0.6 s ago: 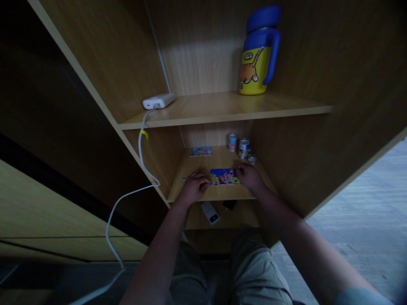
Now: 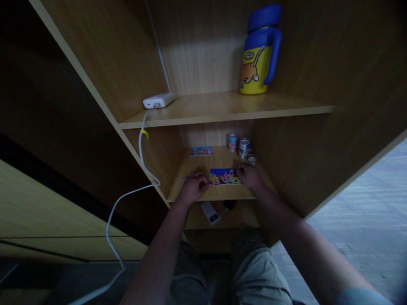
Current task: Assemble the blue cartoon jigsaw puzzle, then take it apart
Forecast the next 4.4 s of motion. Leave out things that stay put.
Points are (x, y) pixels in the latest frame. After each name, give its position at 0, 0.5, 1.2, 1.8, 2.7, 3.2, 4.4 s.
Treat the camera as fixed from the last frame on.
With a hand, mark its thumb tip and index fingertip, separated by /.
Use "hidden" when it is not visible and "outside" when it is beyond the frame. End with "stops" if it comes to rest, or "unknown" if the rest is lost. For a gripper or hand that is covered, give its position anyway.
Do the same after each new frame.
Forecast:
left hand: (210, 185)/(207, 186) (210, 185)/(209, 184) (210, 181)/(209, 181) (209, 179)/(209, 179) (210, 180)/(210, 182) (202, 177)/(204, 176) (191, 183)/(192, 182)

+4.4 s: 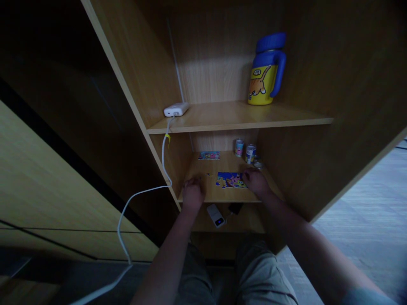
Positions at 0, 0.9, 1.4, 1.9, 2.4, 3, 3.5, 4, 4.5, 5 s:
small multicoloured jigsaw piece: hidden hidden hidden (195, 174) (198, 173) (198, 172) (203, 176) (218, 186) stops
left hand: (200, 185)/(201, 184) (198, 176)/(198, 178) (198, 177)/(197, 178) (196, 173)/(197, 171) (198, 173)/(197, 170) (198, 172)/(196, 170) (206, 177)/(203, 175) (221, 191)/(220, 185) (219, 190)/(216, 185) (211, 183)/(216, 183)
right hand: (244, 174)/(244, 177) (243, 174)/(243, 177) (243, 174)/(243, 177) (242, 174)/(242, 177) (242, 174)/(242, 178) (242, 174)/(243, 178) (243, 174)/(242, 177) (242, 174)/(242, 177) (237, 177)/(238, 178) (229, 182)/(226, 182)

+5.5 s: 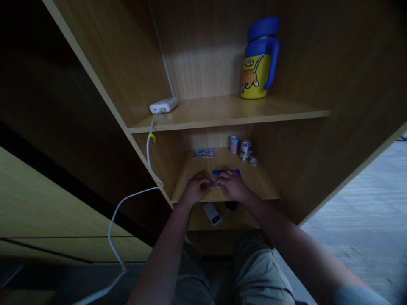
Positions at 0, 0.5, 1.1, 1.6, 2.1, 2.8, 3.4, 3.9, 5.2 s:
left hand: (213, 188)/(211, 186) (211, 186)/(212, 185) (207, 183)/(211, 184) (202, 183)/(209, 182) (207, 184)/(210, 182) (195, 182)/(197, 171) (202, 179)/(204, 173) (206, 182)/(210, 179) (207, 179)/(208, 178)
right hand: (221, 184)/(216, 185) (221, 183)/(218, 182) (224, 179)/(223, 180) stops

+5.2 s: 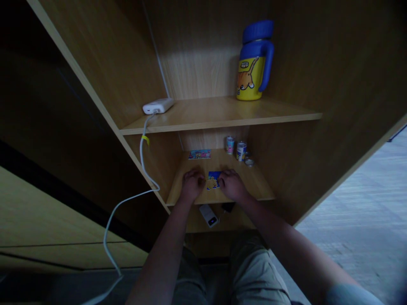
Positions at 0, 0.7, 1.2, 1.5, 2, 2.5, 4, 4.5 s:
left hand: (202, 181)/(204, 180) (193, 187)/(200, 181) (197, 184)/(200, 184) (207, 192)/(210, 187) (186, 180)/(187, 175) (180, 188)/(186, 178) (198, 183)/(198, 178) (197, 181)/(198, 182)
right hand: (220, 179)/(220, 181) (220, 181)/(218, 182) (220, 183)/(216, 185) (218, 188)/(212, 190) (221, 180)/(220, 181) stops

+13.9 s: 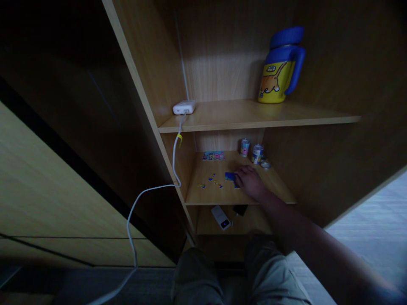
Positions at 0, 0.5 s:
right hand: (236, 177)/(234, 175) (258, 174)/(260, 176)

